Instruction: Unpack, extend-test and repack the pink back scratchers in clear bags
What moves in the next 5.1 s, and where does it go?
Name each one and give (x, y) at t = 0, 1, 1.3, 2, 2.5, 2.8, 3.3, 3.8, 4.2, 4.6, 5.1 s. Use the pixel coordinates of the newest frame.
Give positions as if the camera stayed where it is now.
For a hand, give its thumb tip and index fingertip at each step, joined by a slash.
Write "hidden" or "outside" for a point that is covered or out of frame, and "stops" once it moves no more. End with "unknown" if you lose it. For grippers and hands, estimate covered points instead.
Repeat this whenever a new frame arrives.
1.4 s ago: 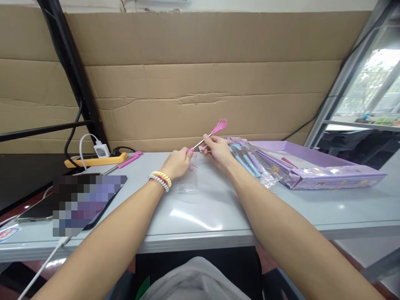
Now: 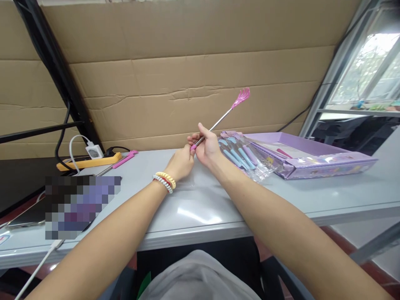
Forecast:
pink telescopic back scratcher: (217, 123) (228, 119) (227, 120) (229, 121) (228, 116) (223, 117) (225, 119) (227, 123) (212, 107) (225, 115) (230, 118)
left hand: (194, 149)/(193, 153) (202, 157)/(197, 157) (210, 159)/(195, 158) (208, 157)/(193, 161) (209, 159)/(202, 153) (210, 159)/(202, 155) (207, 158)/(199, 152) (208, 157)/(201, 157) (210, 160)/(196, 154) (209, 159)/(202, 157) (209, 158)/(191, 162)
right hand: (199, 121)/(200, 134) (202, 120)/(214, 138) (202, 121)/(214, 136) (198, 133)/(214, 135) (198, 134)/(213, 136) (195, 137)/(211, 137) (195, 135)/(211, 137) (199, 134)/(212, 137) (195, 131)/(203, 132) (194, 133)/(212, 136) (197, 131)/(213, 136)

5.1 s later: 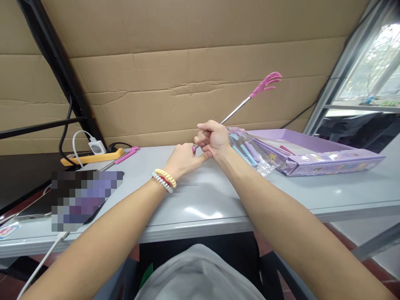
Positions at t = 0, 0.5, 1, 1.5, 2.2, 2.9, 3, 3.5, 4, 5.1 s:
pink telescopic back scratcher: (233, 113) (228, 104) (236, 111) (240, 100) (242, 110) (243, 95) (240, 98) (244, 103) (239, 97) (251, 101)
left hand: (211, 154)/(192, 158) (210, 156)/(198, 146) (212, 154)/(196, 158) (212, 156)/(192, 147) (212, 157)/(193, 159) (213, 157)/(194, 154) (212, 157)/(193, 155) (209, 160)/(188, 160) (211, 156)/(194, 153) (207, 155)/(189, 158)
right hand: (198, 126)/(215, 132) (196, 129)/(208, 131) (199, 125)/(216, 132) (198, 126)/(210, 131) (197, 128)/(212, 133) (193, 130)/(210, 133) (193, 130)/(211, 134) (195, 128)/(212, 134) (195, 128)/(206, 129) (201, 124)/(210, 132)

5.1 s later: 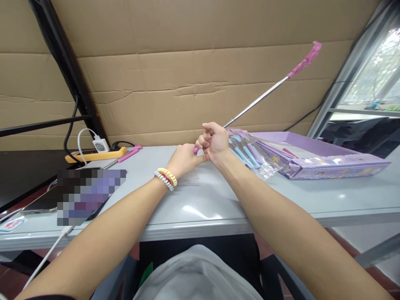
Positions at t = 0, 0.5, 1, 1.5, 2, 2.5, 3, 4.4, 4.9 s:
pink telescopic back scratcher: (255, 103) (257, 106) (258, 102) (273, 90) (239, 79) (222, 74) (216, 75) (203, 77) (202, 76)
pink handle grip: (196, 150) (196, 150) (193, 147) (194, 146) (197, 151) (194, 149) (192, 147) (138, 162) hidden
left hand: (210, 156)/(192, 158) (209, 156)/(191, 159) (210, 155)/(192, 153) (214, 157)/(197, 148) (214, 157)/(198, 156) (201, 149)/(199, 158) (193, 150)/(195, 154) (162, 156)/(156, 153) (157, 154)/(143, 153)
right hand: (205, 125)/(213, 133) (208, 124)/(215, 132) (206, 123)/(213, 129) (196, 129)/(213, 135) (202, 113)/(210, 132) (200, 116)/(203, 134) (198, 120)/(200, 137) (193, 126)/(198, 140) (192, 126)/(197, 141)

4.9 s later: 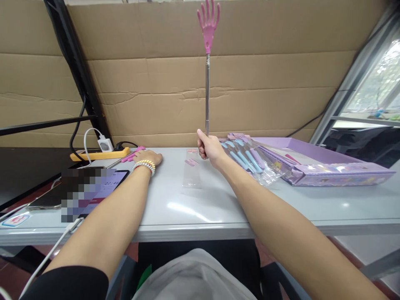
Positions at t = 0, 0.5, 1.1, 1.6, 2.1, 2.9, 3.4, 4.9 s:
pink telescopic back scratcher: (208, 82) (210, 81) (197, 83) (218, 107) (226, 128) (193, 144) stops
left hand: (160, 155)/(146, 154) (161, 157)/(148, 156) (161, 156)/(149, 153) (189, 137)/(190, 148) (194, 144)/(185, 157) (162, 146)/(160, 153) (165, 144)/(161, 152) (169, 143)/(166, 152)
right hand: (196, 129)/(201, 144) (196, 128)/(201, 144) (191, 134)/(201, 143) (190, 135)/(198, 153) (207, 125)/(207, 140) unknown

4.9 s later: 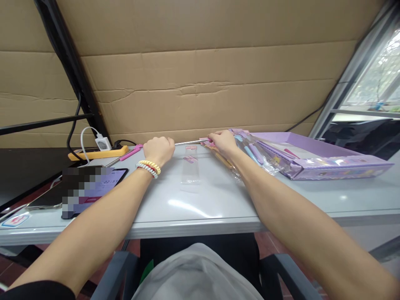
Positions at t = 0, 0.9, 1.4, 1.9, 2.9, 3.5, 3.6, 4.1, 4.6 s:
pink telescopic back scratcher: (191, 142) (194, 144) (168, 144) (146, 146) hidden (120, 162) (119, 162) (122, 160) (122, 160)
pink handle grip: (142, 155) (142, 155) (142, 155) (142, 155) hidden (148, 147) stops
left hand: (168, 140)/(164, 149) (188, 146)/(186, 146) (164, 149)/(165, 147) (145, 150)/(141, 149) unknown
right hand: (210, 137)/(213, 144) (207, 127)/(205, 142) (215, 123)/(209, 135) (202, 131)/(202, 143) (197, 136)/(199, 147) (196, 137)/(199, 149) (195, 138)/(198, 150) (190, 144)/(196, 155) (190, 164)/(200, 166)

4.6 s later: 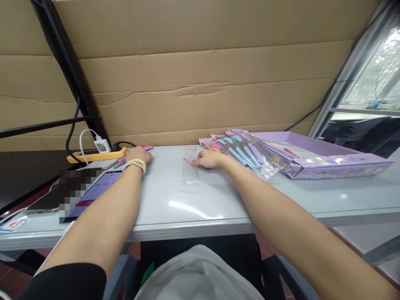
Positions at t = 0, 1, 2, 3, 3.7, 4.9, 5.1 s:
clear plastic bag with pink header: (191, 167) (189, 168) (195, 169) (190, 157) (195, 171) (183, 185) (181, 192)
left hand: (146, 155)/(141, 152) (190, 164)/(187, 163) (198, 165)/(189, 159) (184, 138)/(182, 142) (197, 160)/(197, 155) (200, 164)/(200, 167) (202, 159)/(199, 169)
right hand: (189, 164)/(199, 167) (192, 170)/(200, 168) (196, 167)/(205, 171) (196, 155)/(197, 157) (194, 150)/(199, 135) (193, 157)/(194, 145) (195, 160)/(193, 150)

